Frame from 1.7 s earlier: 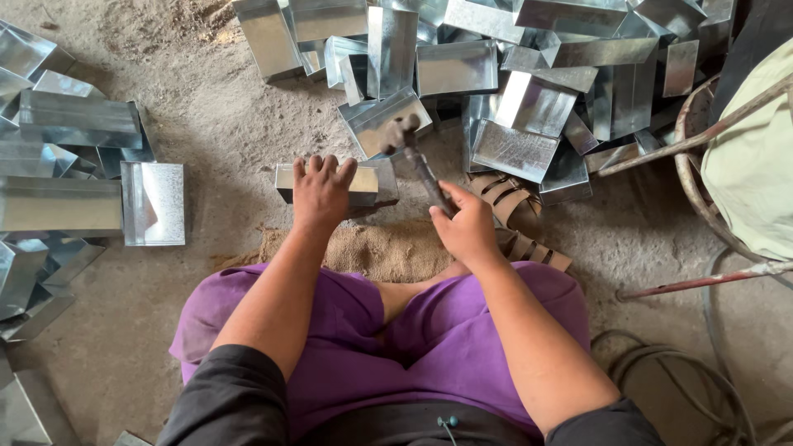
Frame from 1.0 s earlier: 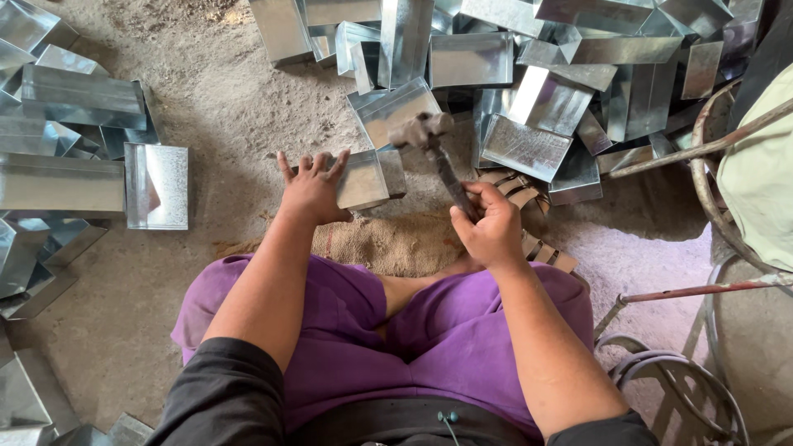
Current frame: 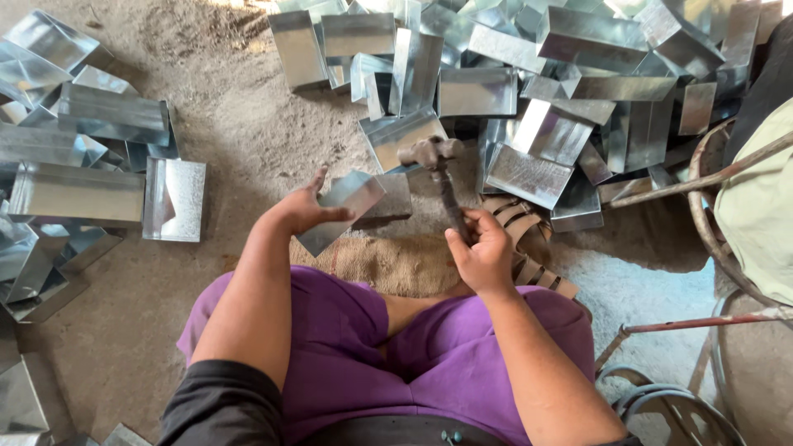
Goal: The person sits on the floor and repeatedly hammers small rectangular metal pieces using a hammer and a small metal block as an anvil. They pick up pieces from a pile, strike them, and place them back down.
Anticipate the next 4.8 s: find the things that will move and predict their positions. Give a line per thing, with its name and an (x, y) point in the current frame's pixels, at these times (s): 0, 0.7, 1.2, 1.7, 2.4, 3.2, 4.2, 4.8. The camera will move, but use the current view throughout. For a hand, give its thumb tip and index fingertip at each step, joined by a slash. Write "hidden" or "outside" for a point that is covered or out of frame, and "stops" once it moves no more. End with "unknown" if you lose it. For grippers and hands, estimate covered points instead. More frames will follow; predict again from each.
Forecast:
ball-peen hammer: (445, 188) (478, 188) (445, 192) (421, 210) (419, 226) (404, 213) (433, 206) (432, 199)
rectangular sheet-metal tray: (339, 212) (342, 185) (340, 184) (345, 174) (350, 174) outside hidden hidden
left hand: (354, 219)/(320, 163) (334, 188)/(290, 179) (319, 176)/(305, 165) (324, 165)/(311, 145) (328, 166)/(317, 143) outside (160, 386)/(138, 380) outside
right hand: (449, 229)/(456, 214) (468, 218)/(475, 208) (448, 231)/(455, 212) (434, 245)/(439, 226) (418, 259)/(420, 233) (421, 261)/(419, 222) (433, 230)/(442, 229) (430, 218)/(433, 223)

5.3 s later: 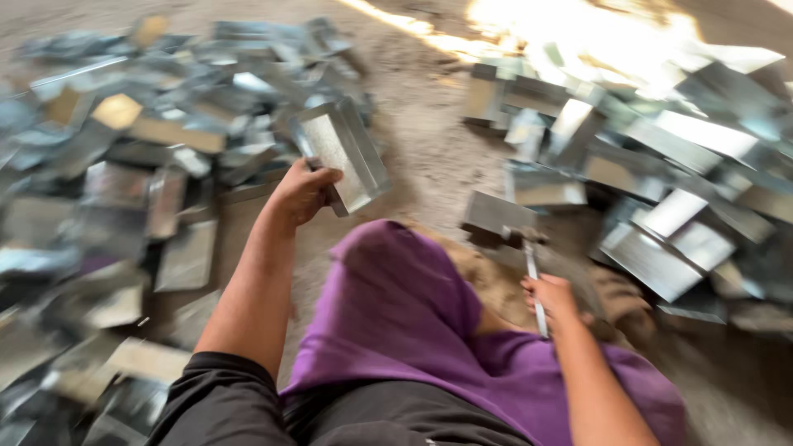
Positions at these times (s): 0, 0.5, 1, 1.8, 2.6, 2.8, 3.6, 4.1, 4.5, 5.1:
ball-peen hammer: (533, 269) (580, 236) (523, 225) (535, 242) (529, 234) (516, 243) (522, 224) (502, 223) (529, 245) (521, 249)
rectangular sheet-metal tray: (341, 156) (463, 200) (460, 199) (460, 207) (463, 207) (461, 207) (435, 217) (437, 211) (471, 189) (484, 180)
left hand: (337, 172)/(334, 166) (465, 196)/(471, 195) (464, 201)/(466, 200) (461, 195)/(467, 191) (445, 243)/(466, 188) (447, 242)/(464, 185) (442, 207)/(417, 191) (441, 209)/(417, 188) (451, 230)/(451, 161) (463, 225)/(454, 151)
right hand: (524, 277)/(525, 282) (556, 251)/(583, 231) (520, 248)/(531, 232) (526, 263)/(544, 253) (531, 252)/(541, 242) (521, 263)/(525, 254) (515, 242)/(524, 242) (498, 242)/(512, 234) (519, 257)/(523, 252) (514, 262)/(522, 259)

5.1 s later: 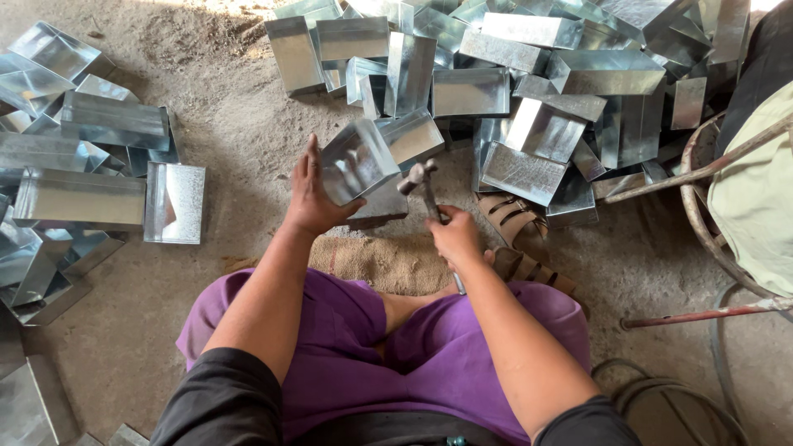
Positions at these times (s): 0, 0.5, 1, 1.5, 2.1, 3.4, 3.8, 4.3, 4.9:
ball-peen hammer: (430, 204) (525, 170) (447, 183) (420, 183) (436, 183) (412, 188) (416, 184) (454, 176) (448, 166)
rectangular sheet-metal tray: (356, 162) (351, 165) (353, 180) (325, 211) (339, 194) (343, 197) (342, 198) (344, 207) (341, 205)
left hand: (361, 210)/(310, 135) (363, 207)/(319, 144) (359, 210)/(327, 151) (324, 203)/(306, 188) (354, 221)/(330, 162) (365, 199)/(352, 165) (367, 199)/(349, 164) (343, 208)/(313, 143) (341, 241)/(354, 173)
right hand: (428, 222)/(434, 212) (497, 209)/(501, 199) (450, 210)/(460, 191) (420, 206)/(428, 195) (439, 207)/(448, 192) (418, 205)/(426, 192) (420, 203)/(429, 190) (449, 198)/(458, 189) (449, 199)/(459, 188)

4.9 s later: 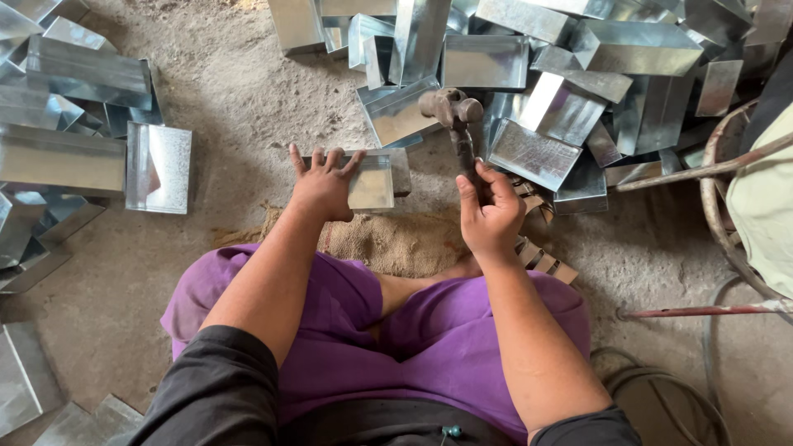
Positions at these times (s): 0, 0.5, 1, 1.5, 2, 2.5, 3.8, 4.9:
ball-peen hammer: (463, 146) (431, 160) (417, 187) (485, 155) (426, 176) (465, 174) (502, 158) (645, 204)
rectangular sheet-metal tray: (347, 181) (349, 179) (343, 162) (346, 181) (341, 184) (372, 147) (384, 147) (399, 163)
left hand: (345, 219)/(362, 148) (348, 220)/(361, 147) (349, 203)/(339, 128) (355, 183)/(328, 137) (346, 179)/(321, 153) (379, 190)/(331, 106) (382, 193)/(348, 122) (371, 169)/(365, 141)
right hand: (462, 181)/(474, 169) (438, 185)/(449, 168) (424, 199)/(430, 190) (485, 188)/(497, 169) (439, 194)/(442, 184) (461, 195)/(464, 184) (495, 182)/(496, 178) (726, 182)/(675, 202)

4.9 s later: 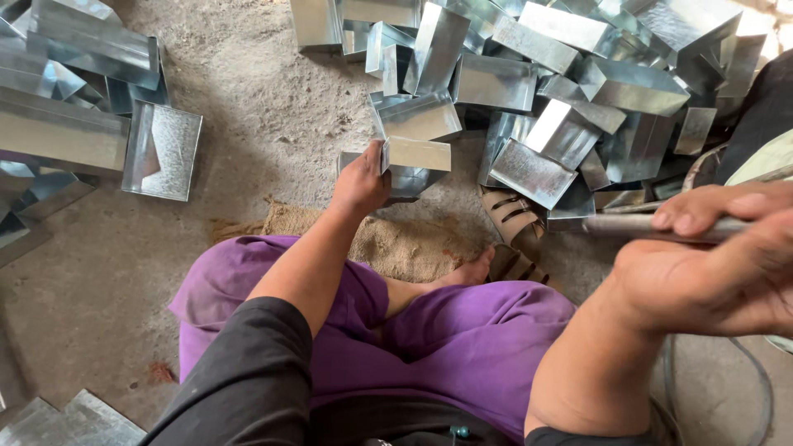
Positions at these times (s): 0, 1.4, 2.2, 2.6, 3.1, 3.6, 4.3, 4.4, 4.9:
ball-peen hammer: (694, 229) (558, 169) (460, 182) (463, 172) (456, 169) (467, 167) (435, 175) (435, 180) (422, 188)
rectangular sheet-metal tray: (413, 166) (366, 158) (358, 174) (362, 170) (366, 173) (362, 180) (360, 176) (362, 177) (349, 161)
left hand: (384, 170)/(381, 141) (383, 153)/(390, 150) (376, 156)/(386, 149) (385, 178)/(375, 140) (389, 173)/(373, 137) (381, 201)/(350, 135) (368, 217)/(371, 145) (367, 218)/(367, 146) (358, 203)/(344, 129)
right hand: (779, 217)/(718, 230) (531, 200)/(539, 189) (459, 204)/(469, 188) (462, 199)/(472, 185) (456, 193)/(465, 180) (463, 192)/(474, 181) (439, 202)/(448, 188) (435, 199)/(447, 183) (427, 205)/(436, 190)

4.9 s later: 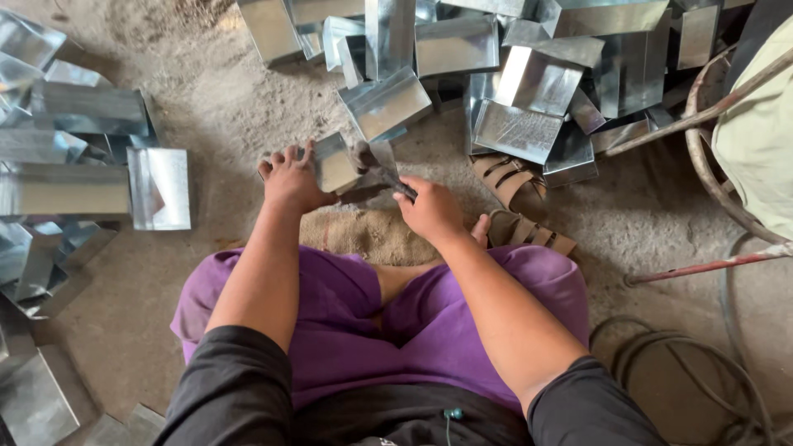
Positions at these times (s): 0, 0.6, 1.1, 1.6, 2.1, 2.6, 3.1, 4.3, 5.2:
ball-peen hammer: (388, 177) (405, 166) (607, 85) (455, 121) (448, 129) (407, 155) (409, 167) (426, 145) (419, 168)
rectangular sheet-metal tray: (320, 167) (329, 163) (365, 166) (367, 166) (342, 187) (341, 188) (341, 186) (335, 187) (337, 181)
left hand: (338, 206)/(308, 139) (347, 205)/(310, 135) (370, 212)/(343, 138) (370, 213)/(347, 137) (348, 225)/(349, 156) (349, 225)/(349, 156) (352, 222)/(348, 155) (351, 226)/(335, 152) (352, 222)/(321, 150)
right hand: (396, 192)/(402, 176) (408, 187)/(417, 169) (544, 144)/(558, 131) (458, 153)/(467, 140) (448, 158)/(460, 144) (413, 180)/(423, 167) (418, 187)/(423, 175) (431, 170)/(440, 158) (420, 186)/(430, 174)

